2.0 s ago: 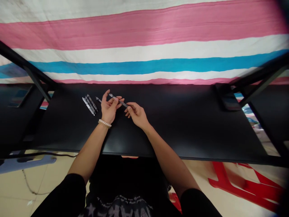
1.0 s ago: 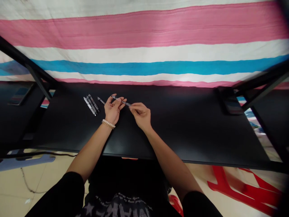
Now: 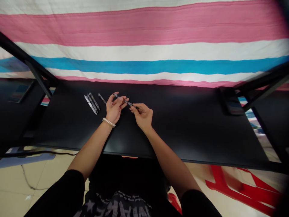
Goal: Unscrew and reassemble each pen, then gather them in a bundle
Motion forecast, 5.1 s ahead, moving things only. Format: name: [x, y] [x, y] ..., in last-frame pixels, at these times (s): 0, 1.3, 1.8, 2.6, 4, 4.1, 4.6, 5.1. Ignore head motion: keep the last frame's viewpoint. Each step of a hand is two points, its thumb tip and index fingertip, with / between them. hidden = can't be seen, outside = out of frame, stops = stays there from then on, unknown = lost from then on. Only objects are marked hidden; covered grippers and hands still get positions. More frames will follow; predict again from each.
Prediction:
white pen: [90, 104] [90, 104] [90, 104] [90, 104] [126, 110] [124, 111] [119, 117] [121, 113]
gray and black pen: [126, 101] [119, 106] [115, 110] [117, 102] hidden hidden [130, 116] [131, 114]
gray and black pen: [103, 100] [103, 100] [103, 100] [103, 100] hidden hidden [127, 116] [127, 117]
gray and black pen: [95, 101] [95, 101] [95, 101] [95, 101] [130, 109] [129, 110] [123, 112] [126, 114]
gray and black pen: [93, 103] [93, 103] [93, 103] [93, 103] [128, 110] [126, 111] [122, 115] [123, 114]
left hand: [123, 97]/[118, 93] [113, 92]/[115, 95] [106, 94]/[111, 99] [125, 107]/[123, 96] [133, 113]/[131, 104] [133, 115]/[130, 104] [131, 140]/[130, 116] [133, 129]/[130, 111]
right hand: [131, 106]/[131, 105] [126, 110]/[128, 111] [130, 108]/[128, 110] [127, 111]/[127, 111] [134, 107]/[132, 108] [135, 106]/[133, 106] [132, 101]/[130, 96] [128, 97]/[124, 94]

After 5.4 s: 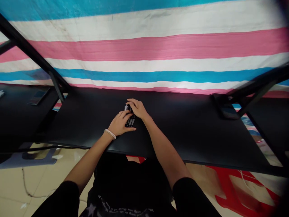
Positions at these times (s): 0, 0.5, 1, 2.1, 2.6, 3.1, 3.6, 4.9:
gray and black pen: [134, 116] [139, 111] [136, 111] [142, 109] [133, 104] [132, 105] [132, 104] [130, 105]
gray and black pen: [131, 116] [137, 111] [134, 110] stops
gray and black pen: [129, 115] [134, 111] [132, 110] stops
left hand: [136, 129]/[134, 114] [140, 123]/[138, 110] [135, 119]/[137, 109] [137, 121]/[135, 110] [129, 104]/[128, 100] [130, 101]/[126, 101] stops
right hand: [130, 102]/[125, 102] [139, 97]/[135, 96] [136, 116]/[135, 109] [141, 112]/[139, 112] [138, 111]/[138, 108] [136, 110]/[137, 107] [136, 111]/[138, 107] [138, 109]/[137, 112]

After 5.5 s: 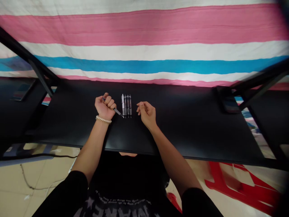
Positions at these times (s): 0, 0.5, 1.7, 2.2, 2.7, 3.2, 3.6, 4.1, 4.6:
gray and black pen: [113, 108] [103, 105] [103, 102] stops
gray and black pen: [131, 106] [131, 106] [126, 101] [126, 100] [125, 100] [126, 101] [125, 101] [109, 107] [94, 105]
left hand: [102, 93]/[106, 96] [106, 98]/[100, 93] [120, 94]/[121, 94] [120, 93]/[120, 94] [114, 92]/[115, 94] [120, 93]/[121, 95] [120, 93]/[120, 95] [95, 88]/[102, 93] [90, 91]/[84, 91]
right hand: [140, 102]/[137, 106] [131, 112]/[131, 109] [134, 106]/[130, 106] [134, 106]/[133, 104] [134, 106]/[133, 104] [133, 106]/[133, 104] [133, 105]/[133, 108] [136, 104]/[133, 109] [129, 113]/[128, 111]

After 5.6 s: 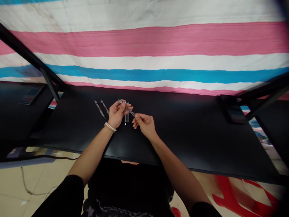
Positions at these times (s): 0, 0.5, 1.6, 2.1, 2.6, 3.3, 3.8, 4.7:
gray and black pen: [127, 108] [129, 108] [127, 108] [128, 107] [128, 108] [109, 111] [105, 110] [98, 108]
gray and black pen: [128, 115] [128, 115] [128, 115] [128, 115] [128, 115] [128, 115] [128, 115] [128, 108]
left hand: [126, 103]/[126, 102] [126, 102]/[125, 103] [122, 100]/[120, 100] [124, 100]/[122, 100] [124, 101]/[123, 100] [95, 99]/[101, 101] unknown
right hand: [134, 114]/[132, 119] [135, 114]/[135, 109] [136, 114]/[135, 113] [134, 114]/[135, 112] [135, 114]/[135, 113] [136, 114]/[135, 116] [129, 122]/[128, 122] [134, 114]/[134, 113]

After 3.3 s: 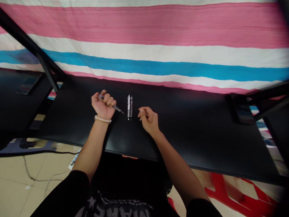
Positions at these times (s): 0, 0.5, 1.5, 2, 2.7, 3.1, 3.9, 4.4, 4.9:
gray and black pen: [112, 105] [107, 103] [99, 101] stops
right hand: [140, 109]/[138, 111] [132, 118]/[131, 117] [139, 109]/[138, 108] [139, 109]/[139, 107] [139, 110]/[138, 108] [138, 109]/[139, 105] [141, 109]/[140, 108] [140, 109]/[140, 109] [139, 109]/[138, 113]

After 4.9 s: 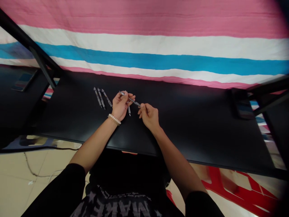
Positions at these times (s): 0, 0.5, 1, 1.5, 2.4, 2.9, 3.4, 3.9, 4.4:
white pen: [128, 105] [128, 105] [128, 105] [135, 100] [129, 98] stops
gray and black pen: [131, 99] [120, 104] [88, 100] [90, 100] [93, 100] stops
left hand: [128, 91]/[126, 94] [110, 85]/[115, 93] [67, 86]/[78, 88] unknown
right hand: [139, 105]/[138, 109] [137, 106]/[136, 108] [132, 111]/[131, 108] [136, 108]/[136, 106] [138, 106]/[137, 104] [138, 106]/[138, 104] [138, 105]/[137, 103] [138, 107]/[138, 106] [136, 107]/[140, 102]

